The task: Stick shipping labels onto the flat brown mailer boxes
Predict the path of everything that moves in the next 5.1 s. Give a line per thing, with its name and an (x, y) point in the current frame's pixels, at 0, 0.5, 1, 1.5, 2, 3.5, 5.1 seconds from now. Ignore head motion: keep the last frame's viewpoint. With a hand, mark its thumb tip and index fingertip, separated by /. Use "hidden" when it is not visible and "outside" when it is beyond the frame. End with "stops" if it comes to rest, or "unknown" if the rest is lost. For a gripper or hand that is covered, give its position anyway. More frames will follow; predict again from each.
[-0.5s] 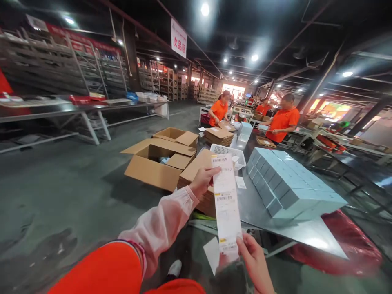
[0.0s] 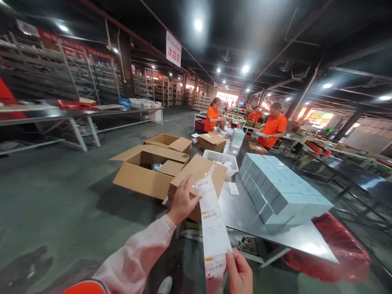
long strip of shipping labels: (214, 233) (185, 233) (182, 192) (194, 171) (183, 178) hidden (185, 182)
flat brown mailer box: (201, 176) (201, 176) (201, 176) (201, 176) (201, 186) (289, 191) (289, 191)
flat brown mailer box: hidden hidden hidden hidden hidden (196, 180) (203, 193)
white shipping label: hidden hidden hidden (206, 177) (201, 180) (282, 178) (282, 178)
left hand: (205, 201)/(203, 187) (191, 218)/(192, 223) (182, 193)/(187, 197) (195, 172)/(197, 177) (189, 165)/(187, 170) unknown
right hand: (225, 252)/(220, 257) (192, 215)/(191, 215) (195, 172)/(197, 176) (204, 158)/(210, 157) (209, 181)/(216, 179) unknown

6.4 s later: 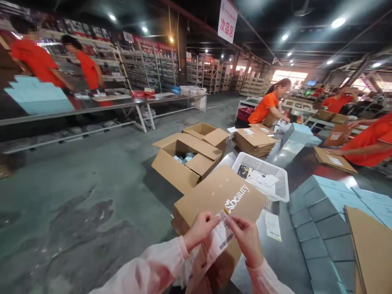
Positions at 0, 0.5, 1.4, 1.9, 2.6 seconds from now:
long strip of shipping labels: (208, 247) (199, 220) hidden hidden (212, 233)
flat brown mailer box: (219, 206) (219, 206) (242, 216) outside outside
white shipping label: hidden (230, 187) (258, 187) outside hidden
left hand: (225, 217)/(214, 224) (199, 216)/(202, 223) unknown
right hand: (227, 218)/(225, 216) (235, 177)/(243, 172) (271, 256)/(281, 248) outside (223, 206)/(223, 208)

